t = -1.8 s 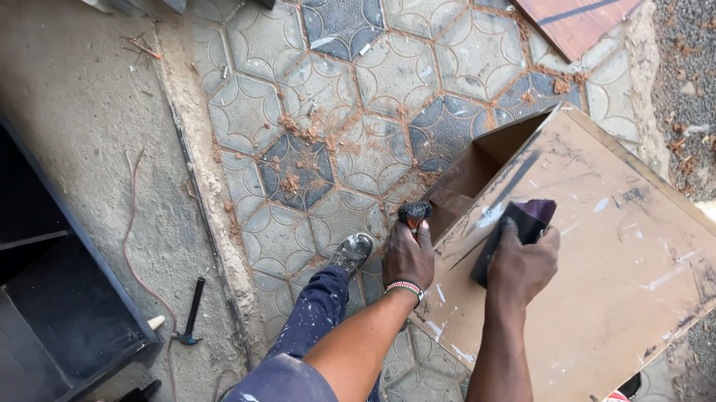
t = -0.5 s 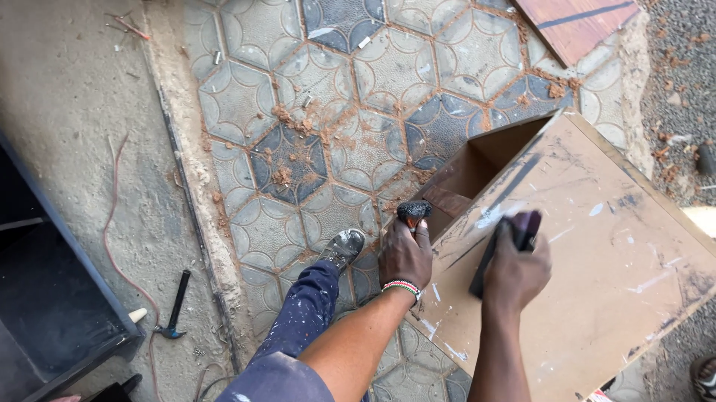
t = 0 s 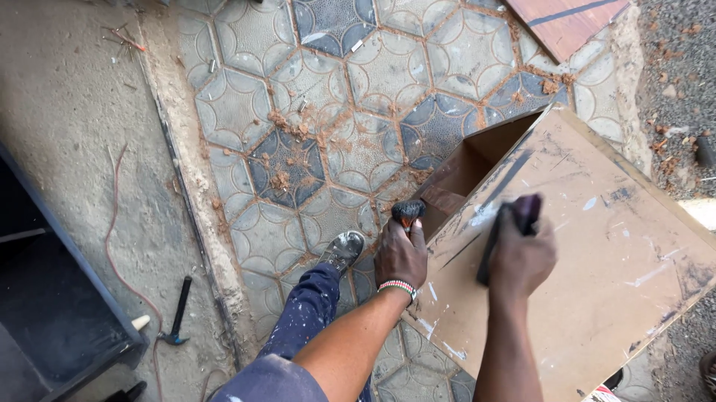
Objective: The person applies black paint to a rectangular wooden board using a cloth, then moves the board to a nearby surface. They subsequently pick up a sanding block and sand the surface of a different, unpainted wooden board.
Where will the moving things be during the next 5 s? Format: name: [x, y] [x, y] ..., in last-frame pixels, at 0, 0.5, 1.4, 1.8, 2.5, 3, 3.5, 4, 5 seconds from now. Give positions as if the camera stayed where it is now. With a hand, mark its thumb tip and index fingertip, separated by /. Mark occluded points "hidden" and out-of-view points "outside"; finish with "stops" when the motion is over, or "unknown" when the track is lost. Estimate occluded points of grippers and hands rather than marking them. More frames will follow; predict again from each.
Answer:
black and purple sandpaper: [510, 227] [515, 213] [525, 210] [519, 221] [500, 245] [493, 226] [497, 267] [519, 280] [492, 307]
orange cloth pad with black paint: [407, 216] [405, 213] [409, 217] [412, 214] [414, 218] [413, 216] [412, 213] [409, 206] [395, 206]
left hand: [416, 222]/[405, 226] [415, 223]/[404, 225] [443, 229]/[405, 225] [445, 226]/[405, 223] [448, 224]/[408, 224] [447, 223]/[409, 222] [431, 217]/[408, 223] [420, 216]/[403, 220] [418, 224]/[407, 214]
right hand: [498, 212]/[512, 227] [506, 203]/[519, 216] [513, 202]/[525, 218] [507, 210]/[518, 228] [497, 225]/[504, 239] [481, 220]/[494, 231] [501, 255]/[510, 254] [528, 284]/[523, 269] [507, 310]/[516, 297]

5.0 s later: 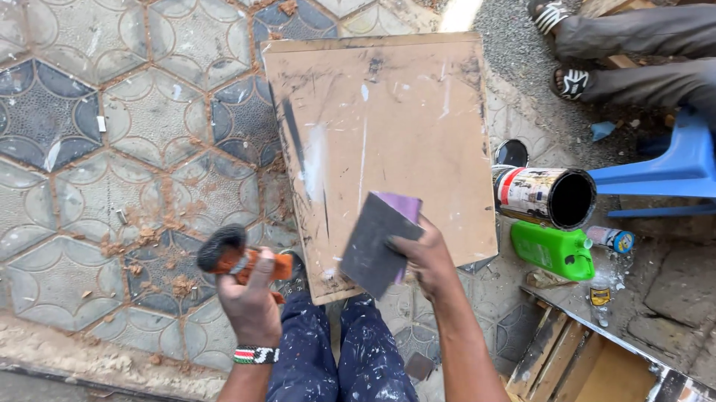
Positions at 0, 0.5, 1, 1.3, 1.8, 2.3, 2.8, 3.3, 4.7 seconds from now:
black and purple sandpaper: [378, 242] [352, 275] [267, 223] [213, 206] [241, 175] [242, 167] [199, 180] [360, 177] [413, 195]
orange cloth pad with black paint: [237, 259] [301, 265] [204, 247] [161, 230] [168, 207] [171, 191] [117, 215] [303, 209] [367, 217]
left hand: [267, 252]/[256, 250] [328, 275]/[316, 264] [243, 243]/[226, 239] [202, 221]/[177, 218] [206, 208]/[186, 202] [213, 193]/[190, 183] [160, 211]/[139, 193] [332, 199]/[314, 196] [393, 220]/[375, 214]
right hand: [382, 239]/[389, 214] [352, 258]/[352, 244] [359, 146]/[388, 122] [253, 216]/[243, 189] [289, 111]/[319, 86] [397, 71]/[427, 43] [151, 51]/outside [391, 89]/[403, 43] [443, 191]/[447, 150]

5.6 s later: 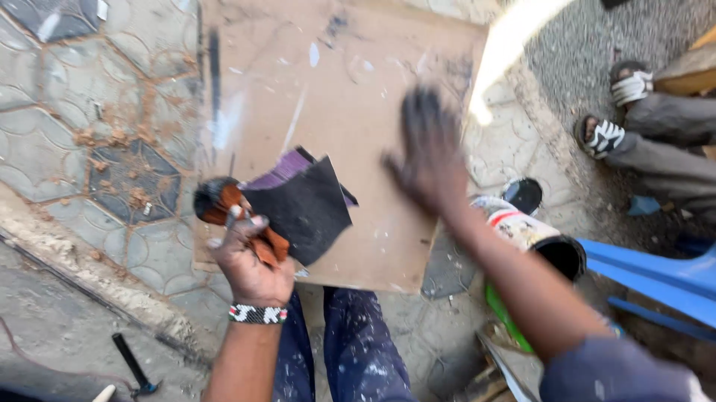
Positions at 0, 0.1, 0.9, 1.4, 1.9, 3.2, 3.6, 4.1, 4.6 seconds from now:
black and purple sandpaper: [300, 204] [300, 207] [260, 219] [152, 229] [193, 240] [234, 213] [237, 201] [264, 190] [279, 201]
orange cloth pad with black paint: [233, 212] [235, 216] [195, 240] [87, 266] [127, 267] [164, 237] [169, 225] [188, 205] [208, 217]
left hand: [258, 223]/[242, 207] [264, 229]/[249, 213] [221, 249]/[208, 236] [124, 264]/[109, 253] [162, 268]/[141, 260] [194, 236]/[176, 233] [202, 231]/[186, 215] [225, 217]/[208, 207] [237, 229]/[221, 218]
right hand: [379, 158]/[398, 111] [349, 244]/[353, 206] [322, 225]/[343, 174] [189, 258]/[176, 250] [281, 174]/[289, 178] [266, 278]/[263, 252] [335, 102]/[358, 54] [316, 226]/[317, 205] [390, 73]/[433, 36]

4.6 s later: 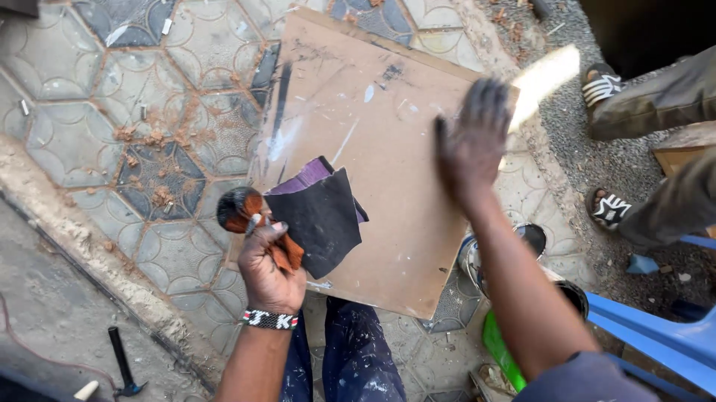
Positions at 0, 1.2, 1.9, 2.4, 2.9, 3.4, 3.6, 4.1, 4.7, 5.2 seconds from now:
black and purple sandpaper: [317, 214] [489, 179] [392, 105] [387, 58] [395, 124] [394, 125] [396, 121] [397, 109] [393, 106] [384, 105]
orange cloth pad with black paint: [253, 220] [348, 156] [323, 101] [330, 102] [336, 105] [336, 104] [334, 103] [323, 98] [218, 77] [231, 69]
left hand: [276, 234]/[264, 222] [371, 165]/[364, 167] [318, 100]/[338, 112] [323, 98]/[341, 124] [329, 102]/[345, 126] [326, 103]/[342, 124] [325, 104]/[343, 122] [339, 102]/[341, 114] [237, 81]/[229, 93] [246, 68]/[240, 89]
right hand: [432, 117]/[472, 91] [467, 164]/[483, 172] [385, 110]/[404, 113] [370, 73]/[385, 81] [395, 100]/[399, 106] [386, 103]/[395, 119] [389, 93]/[400, 113] [387, 87]/[401, 106] [377, 84]/[393, 105] [375, 83]/[398, 108]

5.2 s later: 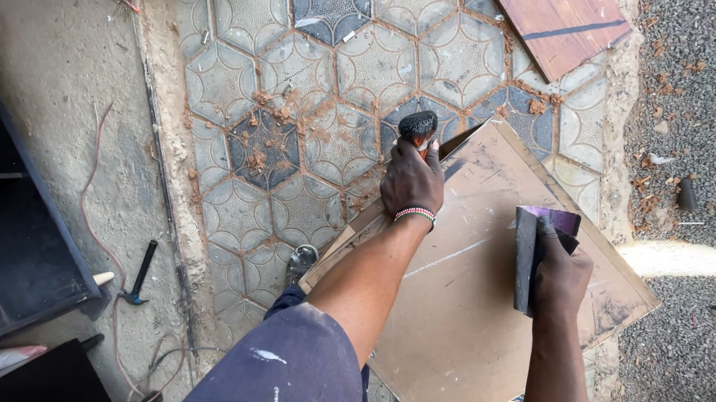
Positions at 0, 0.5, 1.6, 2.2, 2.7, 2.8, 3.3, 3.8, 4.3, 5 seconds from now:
black and purple sandpaper: [539, 246] [494, 229] [524, 218] [526, 212] [515, 214] [539, 213] [509, 215] [476, 269] [528, 232] [511, 217]
right hand: [542, 221]/[553, 258] [488, 214]/[514, 240] [504, 215]/[538, 226] [516, 214]/[551, 211] [504, 208]/[537, 217] [521, 202]/[557, 216] [501, 211]/[533, 218] [494, 244]/[496, 253] [547, 220]/[539, 231] [502, 228]/[539, 208]

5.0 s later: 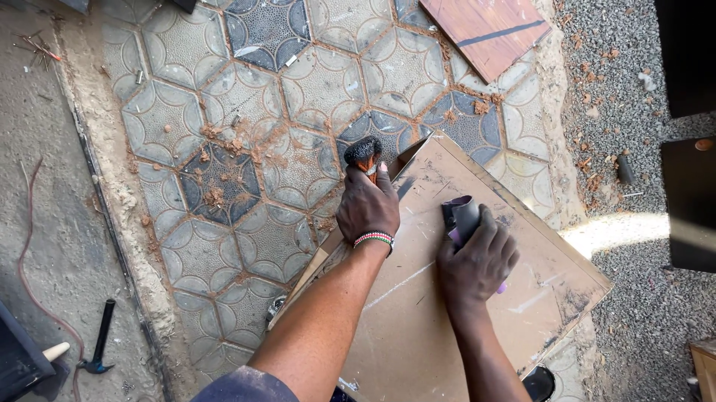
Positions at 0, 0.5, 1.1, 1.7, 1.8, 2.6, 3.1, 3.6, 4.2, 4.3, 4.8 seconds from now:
black and purple sandpaper: [462, 223] [459, 223] [459, 220] [459, 221] [460, 220] [459, 219] [460, 220] [422, 209] [417, 201] [430, 189] [477, 171]
orange cloth pad with black paint: [362, 156] [363, 158] [362, 156] [363, 159] [364, 159] [360, 160] [338, 182] [346, 176] [347, 177] stops
left hand: [380, 169]/[363, 176] [381, 169]/[364, 177] [380, 169]/[364, 177] [381, 168]/[364, 177] [382, 167]/[364, 178] [378, 167]/[364, 176] [355, 192]/[342, 193] [360, 190]/[346, 192] stops
right hand: [456, 236]/[485, 212] [452, 234]/[480, 213] [453, 232]/[481, 212] [451, 232]/[481, 215] [450, 232]/[479, 217] [449, 234]/[480, 214] [452, 234]/[482, 215] [413, 215]/[440, 196] [410, 204]/[438, 204] [417, 196]/[445, 195] [462, 179]/[482, 181]

